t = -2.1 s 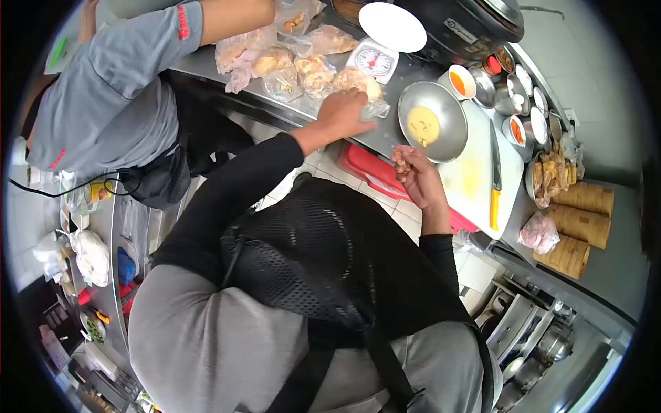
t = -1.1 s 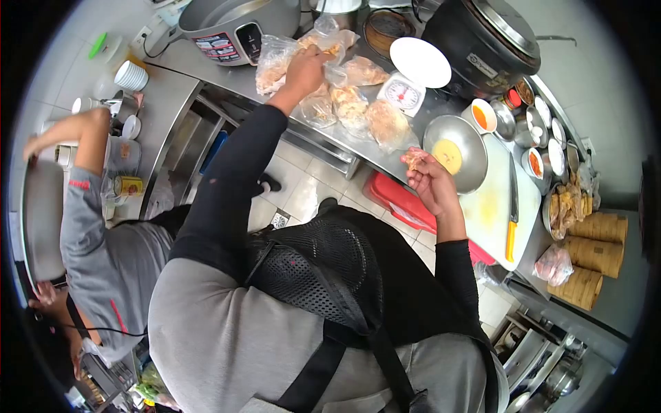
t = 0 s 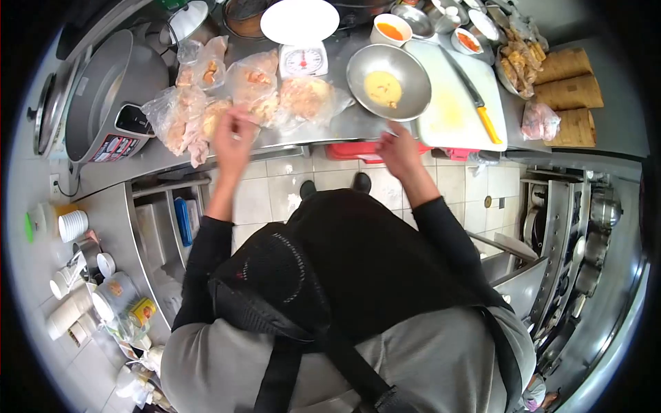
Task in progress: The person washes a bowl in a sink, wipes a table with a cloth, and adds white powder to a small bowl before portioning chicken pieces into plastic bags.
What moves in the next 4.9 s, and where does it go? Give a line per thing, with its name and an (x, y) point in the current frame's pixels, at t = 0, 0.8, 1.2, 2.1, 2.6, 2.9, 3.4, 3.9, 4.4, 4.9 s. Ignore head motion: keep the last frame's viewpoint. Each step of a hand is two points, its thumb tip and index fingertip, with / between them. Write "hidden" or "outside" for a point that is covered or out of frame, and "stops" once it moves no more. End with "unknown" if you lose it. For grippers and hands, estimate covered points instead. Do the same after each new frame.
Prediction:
steel mixing bowl: (388, 82) (512, 174) (542, 238) (570, 253) (588, 232) (591, 223) (596, 216) (604, 198) (610, 180) (606, 144)
left hand: (251, 120)/(248, 109) (435, 172)/(434, 166) (522, 207)/(521, 201) (558, 211)/(557, 208) (560, 196)/(559, 190) (566, 197)/(565, 193) (588, 187)/(587, 184) (595, 156)/(594, 154) (599, 137)/(596, 133) (597, 136)/(595, 134)
right hand: (390, 122)/(384, 123) (510, 205)/(507, 199) (525, 257)/(523, 254) (558, 261)/(556, 262) (579, 242)/(578, 242) (583, 233)/(583, 234) (590, 227)/(590, 227) (600, 207)/(599, 208) (606, 189)/(606, 189) (604, 152)/(603, 153)

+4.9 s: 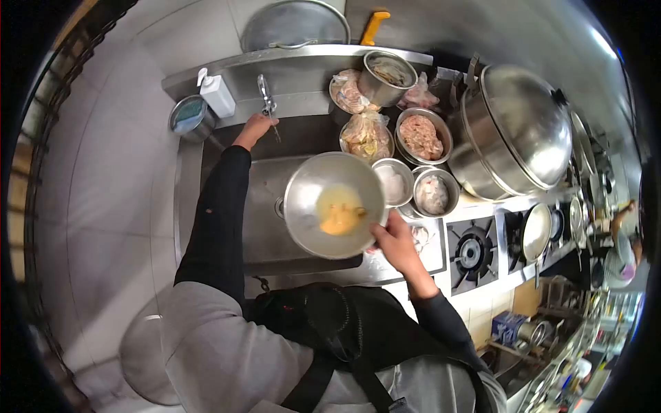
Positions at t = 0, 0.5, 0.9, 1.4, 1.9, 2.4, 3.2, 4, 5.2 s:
steel mixing bowl: (335, 205) (280, 168) (276, 166) (255, 139) (245, 161) (225, 171) (247, 172) (231, 178) (240, 154)
left hand: (281, 120)/(275, 125) (259, 153)/(263, 144) (257, 160)/(257, 152) (244, 136)/(248, 132) (229, 177)/(228, 171) (211, 180)/(204, 171) (226, 181)/(221, 173) (236, 203)/(240, 200) (224, 186)/(221, 186)
right hand: (372, 225)/(375, 221) (283, 137)/(286, 131) (256, 145)/(253, 144) (231, 101)/(234, 102) (222, 122)/(217, 127) (248, 163)/(250, 163) (276, 198)/(273, 185) (250, 162)/(241, 150) (452, 255)/(455, 251)

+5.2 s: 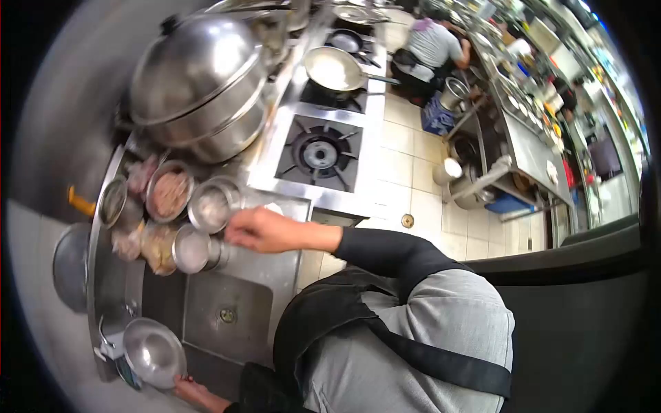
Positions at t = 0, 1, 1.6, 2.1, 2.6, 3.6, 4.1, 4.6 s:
steel mixing bowl: (154, 353) (444, 140) (496, 217) (522, 234) hidden hidden hidden hidden
pale pink cloth: (552, 172) (552, 172) (552, 172) (552, 172) (552, 172) (552, 172) (526, 146) (546, 142)
left hand: (175, 375)/(177, 376) (432, 141)/(420, 131) (422, 155)/(415, 150) (508, 122)/(507, 118) (493, 159)/(486, 160) (497, 199)/(483, 196) (497, 185)/(489, 184) (475, 196)/(465, 193)
right hand: (236, 241)/(234, 236) (458, 160)/(457, 159) (495, 229)/(493, 231) (516, 239)/(516, 238) (547, 199)/(544, 198) (564, 184)/(564, 185) (527, 150)/(524, 141) (552, 158)/(544, 148)

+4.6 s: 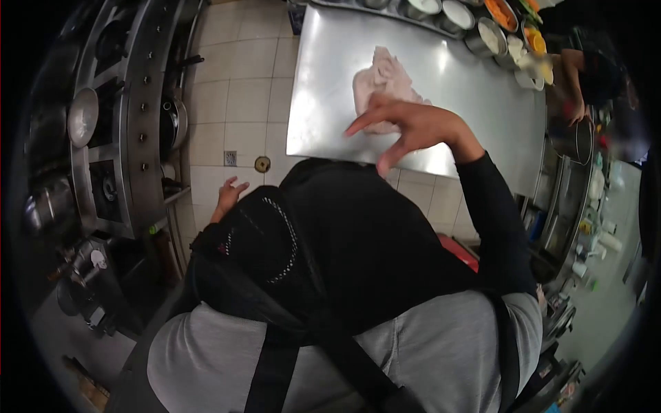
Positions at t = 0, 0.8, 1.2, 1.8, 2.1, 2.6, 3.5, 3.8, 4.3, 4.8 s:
pale pink cloth: (384, 91) (403, 41) (432, 113) (515, 118) (545, 125) (520, 107) (456, 94) (456, 94) (432, 90) (396, 66)
left hand: (246, 190)/(238, 182) (250, 181)/(235, 174) (259, 175)/(259, 168) (292, 168)/(287, 161) (285, 195)/(280, 185) (307, 186)/(298, 178) (347, 86)/(348, 78) (430, 118)/(440, 107) (434, 93)/(435, 77) (399, 79)/(400, 63)
right hand: (383, 156)/(369, 113) (396, 52)/(399, 41) (441, 141)/(448, 128) (507, 121)/(512, 114) (535, 115)/(536, 113) (507, 113)/(512, 102) (449, 149)/(450, 139) (437, 188)/(443, 195) (408, 231)/(412, 226) (408, 230)/(409, 230)

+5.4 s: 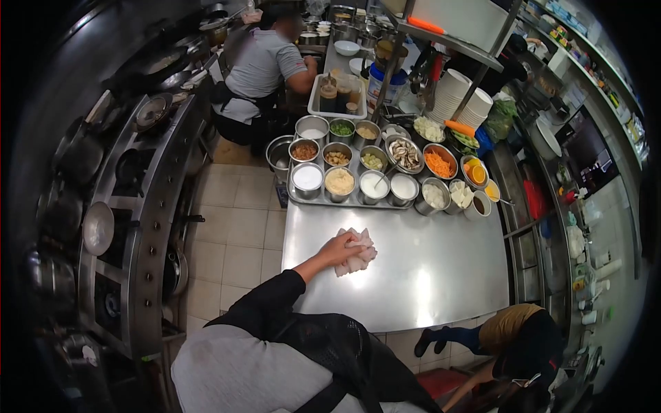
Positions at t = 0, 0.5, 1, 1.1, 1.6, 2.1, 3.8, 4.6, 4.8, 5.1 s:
pale pink cloth: (355, 251) (356, 251) (351, 251) (351, 251) (351, 251) (351, 251) (359, 243) (482, 363) (482, 391) outside
left hand: (359, 249)/(354, 242) (357, 247)/(351, 247) (393, 289)/(393, 281) (396, 302)/(397, 291) (408, 309)/(395, 298) (408, 304)/(396, 295) (396, 260)/(396, 246) (500, 365)/(496, 369) (497, 398)/(494, 397) outside
right hand: (398, 370)/(402, 367) (395, 365)/(400, 363) (450, 341)/(448, 336) (479, 331)/(472, 328) (482, 336)/(481, 332) (410, 393)/(410, 391) (429, 390)/(427, 390) (490, 405)/(487, 406) outside outside

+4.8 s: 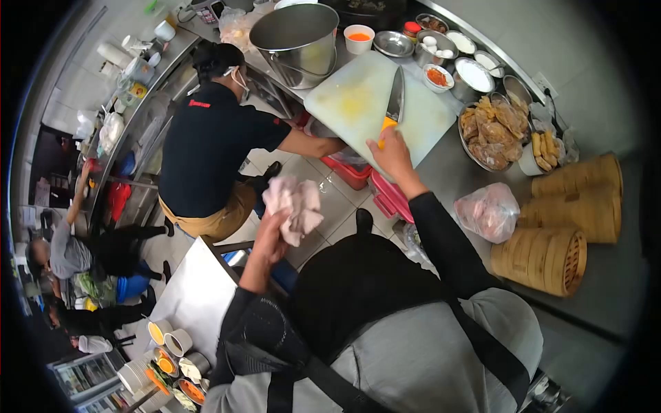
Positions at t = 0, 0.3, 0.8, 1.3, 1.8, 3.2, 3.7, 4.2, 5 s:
pale pink cloth: (294, 206) (314, 96) (409, 133) (422, 189) (417, 109) (274, 236) (225, 246) (209, 249) (269, 74)
yellow-handled knife: (393, 107) (403, 117) (492, 153) (504, 160) (412, 100) (414, 107) stops
left hand: (285, 211)/(289, 197) (326, 103)/(322, 96) (400, 122)/(414, 116) (420, 172)/(429, 175) (426, 99)/(430, 97) (276, 230)/(271, 229) (213, 240)/(207, 233) (196, 239)/(189, 233) (238, 229)/(238, 227)
right hand: (372, 144)/(385, 135) (394, 131)/(406, 123) (477, 175)/(491, 159) (489, 182)/(505, 167) (424, 130)/(433, 118) (338, 129)/(338, 107) (337, 133)/(343, 114) (294, 133)/(301, 123) (263, 84)/(264, 75)

